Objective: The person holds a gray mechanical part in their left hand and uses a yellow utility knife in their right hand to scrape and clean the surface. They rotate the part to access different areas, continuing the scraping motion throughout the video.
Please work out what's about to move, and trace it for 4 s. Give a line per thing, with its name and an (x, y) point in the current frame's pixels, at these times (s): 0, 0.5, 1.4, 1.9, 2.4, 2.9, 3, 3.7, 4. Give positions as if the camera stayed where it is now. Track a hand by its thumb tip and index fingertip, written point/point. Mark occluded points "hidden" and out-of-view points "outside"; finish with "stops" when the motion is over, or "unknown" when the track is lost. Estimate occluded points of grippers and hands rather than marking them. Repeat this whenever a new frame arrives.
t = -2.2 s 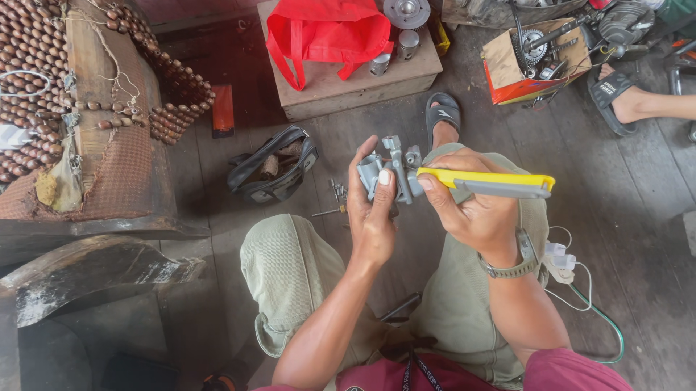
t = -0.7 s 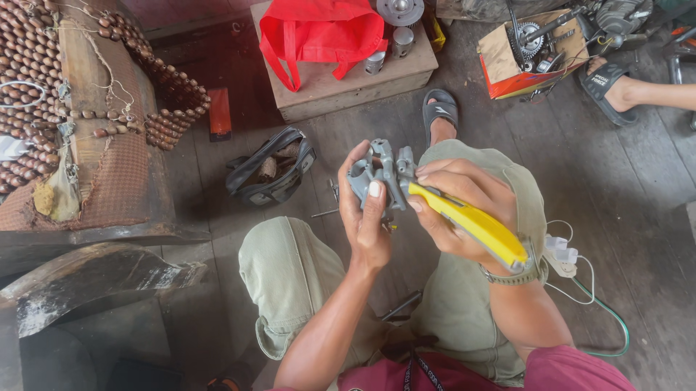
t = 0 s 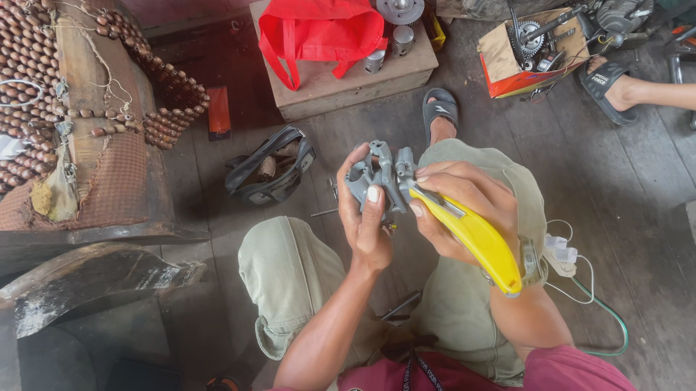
yellow utility knife: (469, 234) (477, 235) (483, 235) (481, 234) (478, 214) (480, 216) (486, 213) (485, 209) (485, 204)
right hand: (411, 210)/(419, 184) (414, 213)/(421, 185) (418, 212)/(425, 187) (416, 214)/(423, 187) (414, 192)/(420, 178) (416, 189)/(424, 177) (418, 190)/(425, 181) (418, 186)/(423, 178) (419, 183)/(422, 176)

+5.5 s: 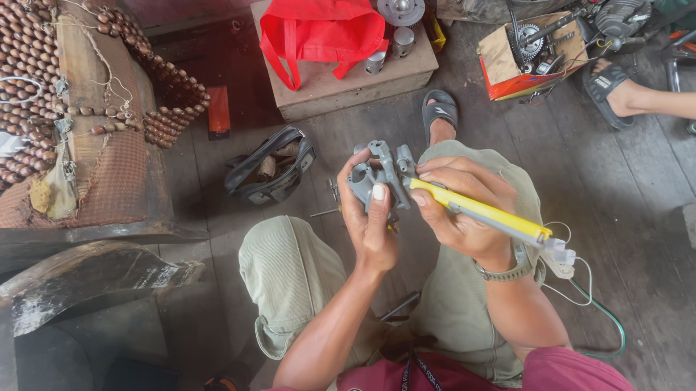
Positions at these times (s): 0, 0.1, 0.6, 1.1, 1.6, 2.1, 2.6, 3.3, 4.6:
gray metal carburetor body: (382, 177) (382, 177) (383, 180) (384, 179) (386, 178) (386, 174) (401, 174) stops
yellow utility knife: (477, 211) (475, 213) (529, 210) (502, 228) (470, 236) (452, 230) (464, 228) (465, 225) (487, 225)
left hand: (379, 187)/(364, 151) (378, 187)/(363, 152) (363, 185)/(363, 149) (352, 180)/(370, 145) (357, 177)/(373, 141) (357, 175)/(368, 144) (384, 176)/(388, 143) (391, 176)/(389, 144) (402, 191)/(376, 149)
right hand: (419, 183)/(422, 176) (418, 182)/(422, 174) (458, 190)/(450, 180) (440, 205)/(447, 178) (415, 214)/(424, 187) (405, 203)/(412, 182) (417, 203)/(426, 180) (419, 200)/(426, 178) (432, 193)/(443, 175)

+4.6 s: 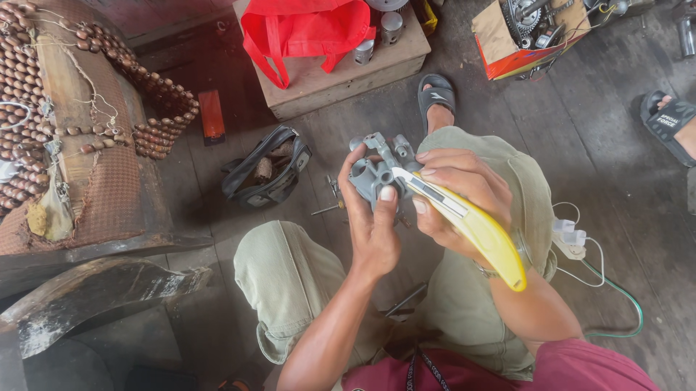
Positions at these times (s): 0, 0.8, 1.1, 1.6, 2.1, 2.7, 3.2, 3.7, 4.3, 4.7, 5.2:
yellow utility knife: (473, 224) (493, 210) (498, 192) (498, 187) (495, 182) (501, 189) (485, 196) (479, 198) (486, 195) (472, 193) (489, 178)
left hand: (387, 191)/(359, 149) (390, 190)/(362, 147) (387, 189)/(361, 149) (393, 187)/(359, 146) (392, 187)/(358, 147) (353, 178)/(353, 132) (349, 179)/(350, 135) (357, 179)/(356, 144) (349, 183)/(353, 153) (351, 180)/(356, 151) (354, 177)/(356, 152)
right hand: (414, 194)/(425, 174) (424, 189)/(435, 172) (426, 186)/(434, 178) (423, 183)/(432, 178) (426, 178)/(433, 178) (428, 188)/(430, 183) (417, 187)/(425, 186) (415, 187)/(427, 186) (420, 188)/(429, 186) (408, 188)/(419, 185) (426, 186)/(428, 181)

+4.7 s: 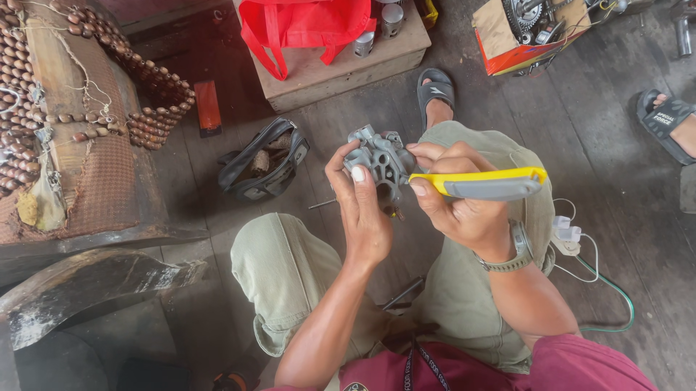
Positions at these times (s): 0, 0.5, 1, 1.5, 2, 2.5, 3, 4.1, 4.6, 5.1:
yellow utility knife: (476, 184) (495, 169) (475, 188) (480, 172) (510, 177) (486, 210) (466, 214) (469, 212) (461, 212) (498, 227)
left hand: (354, 169)/(359, 140) (356, 167)/(358, 142) (355, 165)/(355, 139) (352, 167)/(353, 141) (350, 165)/(370, 135) (353, 170)/(356, 144) (365, 174)/(356, 143) (364, 167)/(364, 142) (362, 164)/(367, 141) (340, 164)/(366, 137)
right hand: (412, 178)/(423, 175) (430, 177)/(432, 172) (421, 183)/(429, 177) (419, 177)/(426, 168) (439, 174)/(440, 165) (420, 193)/(435, 170) (413, 191)/(424, 168) (413, 198)/(422, 172) (417, 191)/(420, 169) (431, 204)/(443, 178)

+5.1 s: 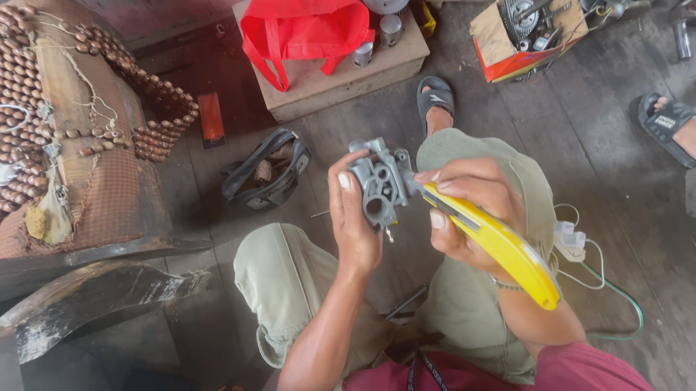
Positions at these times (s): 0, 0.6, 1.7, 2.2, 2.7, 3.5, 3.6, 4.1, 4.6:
yellow utility knife: (497, 239) (483, 241) (442, 228) (502, 195) (518, 215) (472, 220) (468, 219) (466, 219) (472, 206)
left hand: (340, 177)/(366, 150) (340, 179)/(365, 155) (357, 175)/(369, 159) (348, 172)/(375, 153) (344, 177)/(375, 157) (348, 173)/(372, 159) (352, 173)/(368, 158) (370, 176)/(368, 165) (357, 176)/(368, 177)
right hand: (430, 215)/(442, 190) (418, 220)/(431, 192) (404, 204)/(407, 182) (441, 188)/(444, 163) (452, 208)/(454, 181) (419, 207)/(426, 179) (416, 205)/(421, 178) (418, 201)/(425, 176) (418, 202)/(422, 172)

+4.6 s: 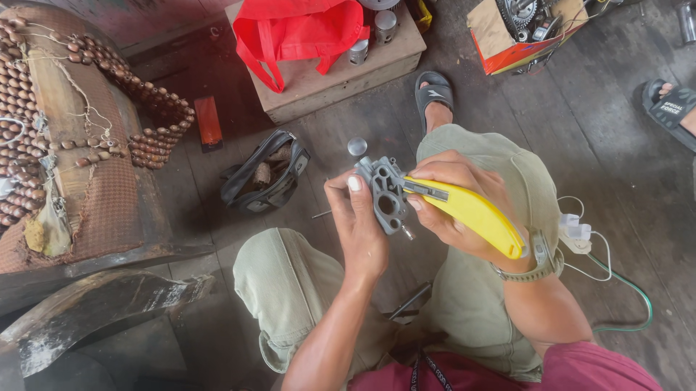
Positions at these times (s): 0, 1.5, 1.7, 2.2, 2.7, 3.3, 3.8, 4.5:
yellow utility knife: (469, 207) (485, 197) (473, 205) (474, 205) (473, 200) (496, 172) (477, 197) (469, 219)
left hand: (351, 180)/(362, 179) (347, 175)/(370, 187) (351, 177)/(370, 186) (352, 177)/(370, 184) (370, 181)/(373, 179) (355, 179)/(375, 189) (356, 180)/(371, 186) (355, 182)/(365, 180)
right hand: (413, 205)/(416, 174) (425, 190)/(429, 166) (415, 196)/(418, 169) (417, 196)/(420, 168) (420, 196)/(424, 168) (435, 176)/(432, 155) (419, 193)/(423, 169) (412, 204)/(416, 178)

